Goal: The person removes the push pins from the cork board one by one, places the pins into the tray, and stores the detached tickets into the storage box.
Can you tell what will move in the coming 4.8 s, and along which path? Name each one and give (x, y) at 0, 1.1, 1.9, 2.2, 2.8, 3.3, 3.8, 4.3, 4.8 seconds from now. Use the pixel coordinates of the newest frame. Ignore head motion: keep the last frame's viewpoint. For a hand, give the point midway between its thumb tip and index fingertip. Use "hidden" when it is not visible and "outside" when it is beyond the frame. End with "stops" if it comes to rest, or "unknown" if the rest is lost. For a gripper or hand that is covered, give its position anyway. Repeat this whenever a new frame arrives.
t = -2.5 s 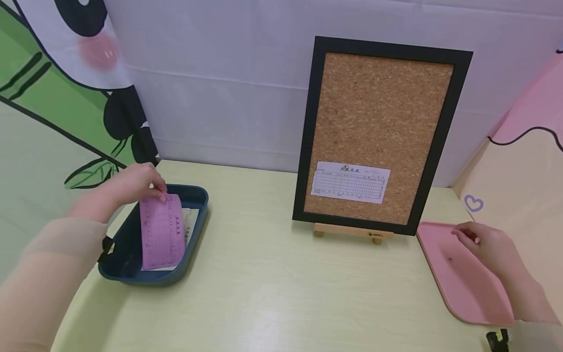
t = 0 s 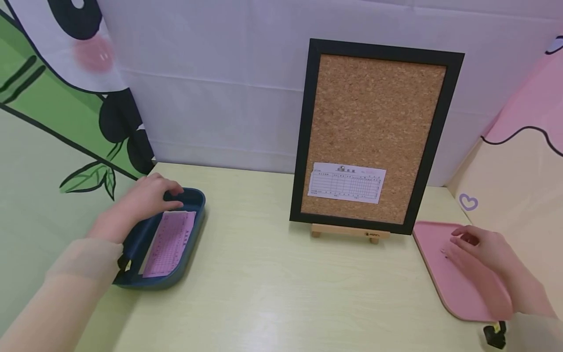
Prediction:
left hand: (176, 200) (198, 181) (237, 177) (254, 176) (282, 179) (298, 179) (307, 173) stops
right hand: (442, 238) (438, 214) (406, 198) (392, 193) (364, 186) (349, 176) (338, 170) stops

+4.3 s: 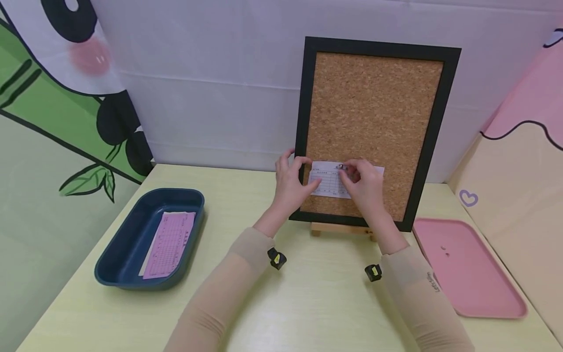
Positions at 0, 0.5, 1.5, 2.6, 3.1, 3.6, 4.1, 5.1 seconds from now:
white paper ticket: (340, 181) (339, 181) (337, 181) (337, 180) (338, 180) (336, 180) (326, 180) (313, 180)
small push pin: (340, 167) (341, 167) (339, 167) (339, 167) (342, 167) (348, 170) (361, 170) (425, 170)
left hand: (308, 172) (308, 174) (308, 174) (308, 174) (307, 174) (301, 175) (290, 175) (274, 173)
right hand: (334, 168) (333, 167) (334, 167) (335, 167) (336, 168) (340, 171) (354, 171) (422, 170)

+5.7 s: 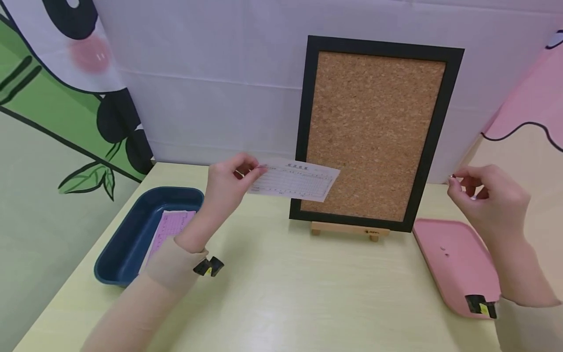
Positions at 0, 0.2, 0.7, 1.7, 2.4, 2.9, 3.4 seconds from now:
white paper ticket: (294, 181) (281, 183) (254, 183) (188, 198) (153, 214) (155, 227) (163, 237)
small push pin: (452, 177) (460, 182) (471, 189) (473, 212) (472, 226) (463, 237) (459, 241)
left hand: (255, 170) (243, 170) (216, 166) (159, 173) (135, 182) (145, 198) (157, 211)
right hand: (448, 177) (455, 181) (465, 190) (467, 214) (464, 228) (455, 238) (450, 243)

